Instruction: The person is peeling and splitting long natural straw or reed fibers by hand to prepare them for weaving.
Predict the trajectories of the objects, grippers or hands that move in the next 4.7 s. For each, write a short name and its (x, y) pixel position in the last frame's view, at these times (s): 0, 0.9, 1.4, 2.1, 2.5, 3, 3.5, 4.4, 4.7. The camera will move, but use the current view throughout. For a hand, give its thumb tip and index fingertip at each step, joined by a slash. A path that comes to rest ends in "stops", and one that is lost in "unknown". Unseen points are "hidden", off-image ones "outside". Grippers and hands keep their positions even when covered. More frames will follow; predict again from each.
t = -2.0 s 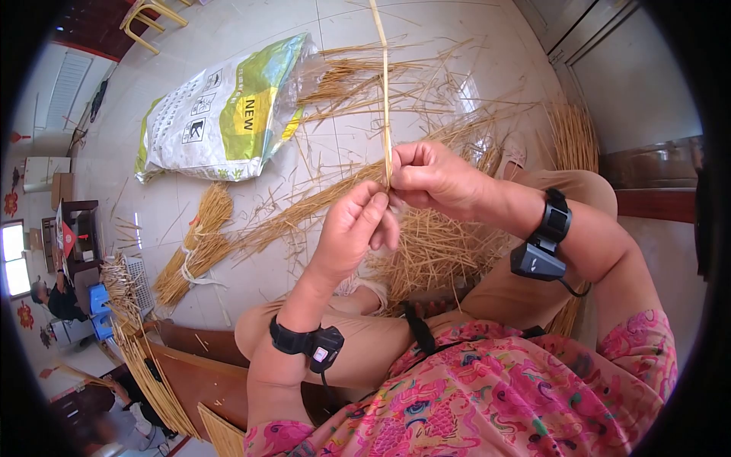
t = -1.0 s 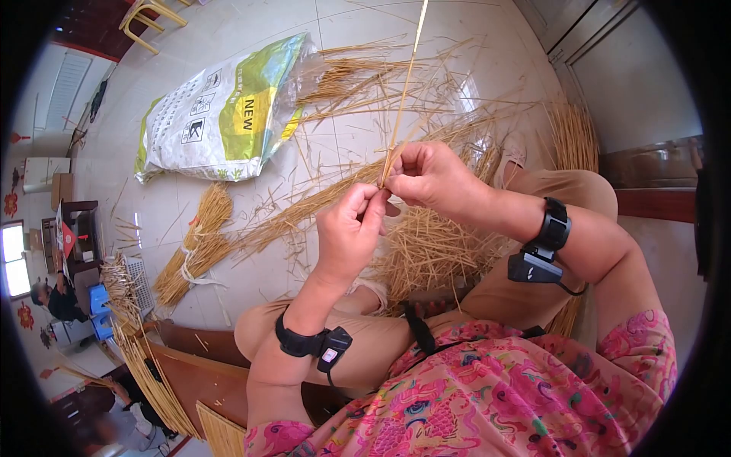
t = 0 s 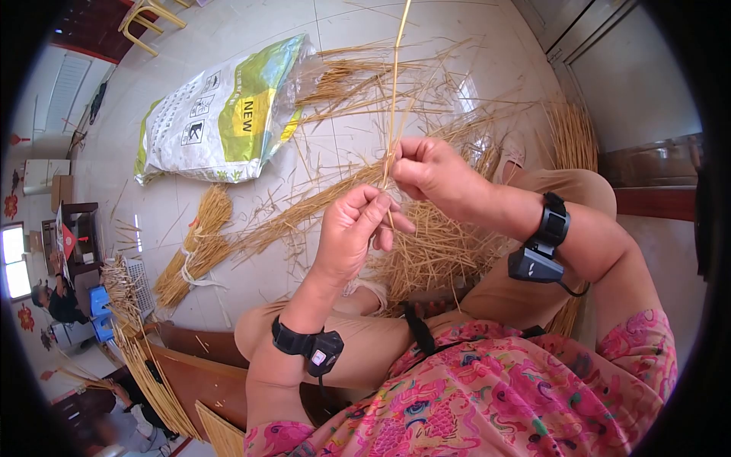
long straw stalk: (393, 109) (350, 104) (369, 106) (390, 101) (407, 101) (380, 106) stops
left hand: (382, 196)/(394, 208) (354, 180)/(366, 187) (368, 185)/(378, 195) (381, 192)/(390, 199) (391, 197)/(396, 205) (381, 182)/(390, 176) (378, 183)/(385, 187) (378, 185)/(388, 188) (382, 187)/(394, 186)
right hand: (386, 169)/(395, 175) (430, 156)/(434, 151) (381, 177)/(378, 180) (394, 179)/(404, 180) (412, 67)/(408, 87) (377, 170)/(366, 179) (387, 173)/(387, 176) stops

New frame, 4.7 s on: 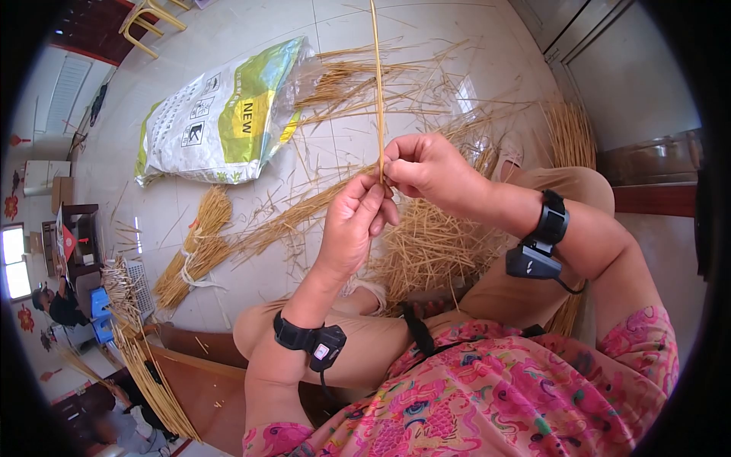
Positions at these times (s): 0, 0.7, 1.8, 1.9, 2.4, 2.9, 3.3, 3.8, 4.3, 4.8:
long straw stalk: (380, 105) (389, 109) (399, 109) (400, 109) (376, 115) (382, 112) (389, 113) (375, 115) (326, 112) (434, 85)
left hand: (378, 185)/(390, 184) (376, 184)/(384, 187) (376, 187)/(390, 193) (375, 185)/(391, 195) (369, 184)/(385, 203) (372, 184)/(390, 197) (375, 184)/(391, 198) (372, 186)/(388, 206) (342, 175)/(358, 193) (384, 198)/(389, 209)
right hand: (386, 171)/(386, 177) (383, 173)/(387, 177) (383, 182)/(388, 185) (383, 182)/(386, 186) (383, 182)/(383, 183) (385, 182)/(390, 185) (383, 182)/(390, 186) (383, 173)/(389, 180) (425, 199)/(423, 196) (461, 9)/(449, 13)

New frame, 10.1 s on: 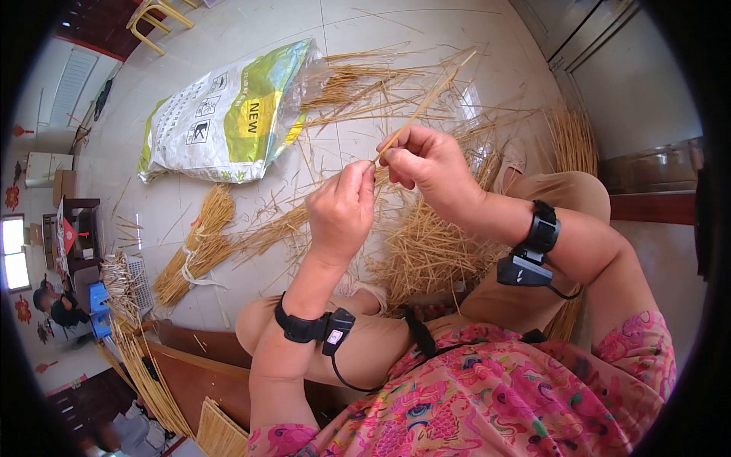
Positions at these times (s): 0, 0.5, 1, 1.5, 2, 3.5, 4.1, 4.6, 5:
long straw stalk: (377, 158) (378, 156) (380, 160) (382, 164) (351, 145) (380, 171) (370, 155) (380, 144) (372, 154)
left hand: (370, 173)/(368, 166) (370, 172)/(367, 166) (373, 172)/(372, 168) (373, 178)/(371, 168) (346, 161)/(348, 160) (373, 177)/(376, 177) (363, 166)/(372, 183) (359, 170)/(366, 175) (362, 171)/(358, 167)
right hand: (389, 156)/(386, 157) (390, 152)/(382, 153) (386, 150)/(383, 156) (383, 163)/(391, 174) (412, 257)/(419, 249) (378, 171)/(380, 182) (378, 143)/(378, 145) (419, 84)/(413, 90) (384, 152)/(387, 156)

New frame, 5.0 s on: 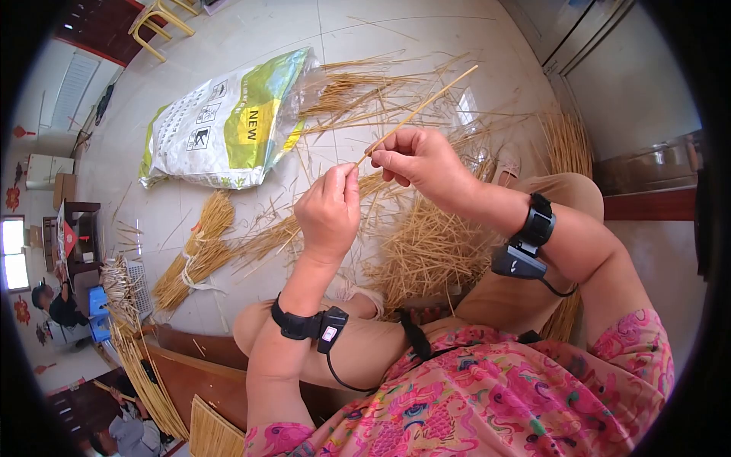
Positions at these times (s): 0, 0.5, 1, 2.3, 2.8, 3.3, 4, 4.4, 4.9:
long straw stalk: (363, 159) (366, 163) (366, 162) (369, 165) (372, 162) (361, 160) (250, 129) (412, 71) (638, 213)
left hand: (354, 175)/(350, 171) (360, 177)/(357, 172) (361, 176)/(357, 174) (365, 175)/(364, 175) (366, 176)/(366, 176) (357, 171)/(363, 176) (249, 136)/(264, 129) (250, 144)/(259, 134) (271, 148)/(273, 145)
right hand: (374, 157)/(378, 160) (380, 155)/(376, 157) (379, 155)/(374, 159) (382, 149)/(377, 155) (382, 147)/(378, 155) (376, 169)/(381, 181) (365, 265)/(364, 256) (422, 195)/(406, 170) (630, 305)/(628, 296)

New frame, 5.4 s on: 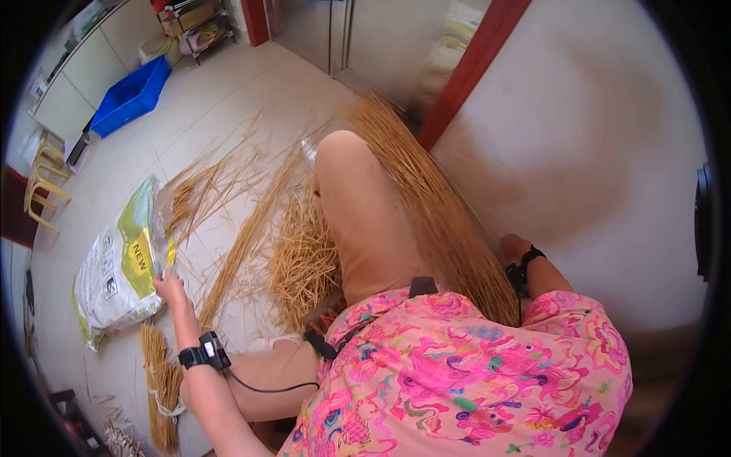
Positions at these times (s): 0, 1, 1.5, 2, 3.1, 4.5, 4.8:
long straw stalk: hidden hidden hidden hidden hidden (231, 210) (164, 203)
loose bunch of long straw: (246, 236) (246, 236) (246, 236) (205, 261) (205, 250) (201, 242) (201, 242)
left hand: (165, 268)/(162, 270) (222, 296)/(221, 294) (209, 288)/(209, 287) (224, 279)/(222, 279) (212, 263)/(210, 260) (236, 226)/(235, 226) (193, 251)/(195, 254)
right hand: (507, 256)/(507, 252) (218, 226)/(217, 219) (225, 222)/(221, 217) (222, 230)/(220, 221) (227, 232)/(223, 225) (238, 219)/(238, 214) (191, 237)/(194, 238)

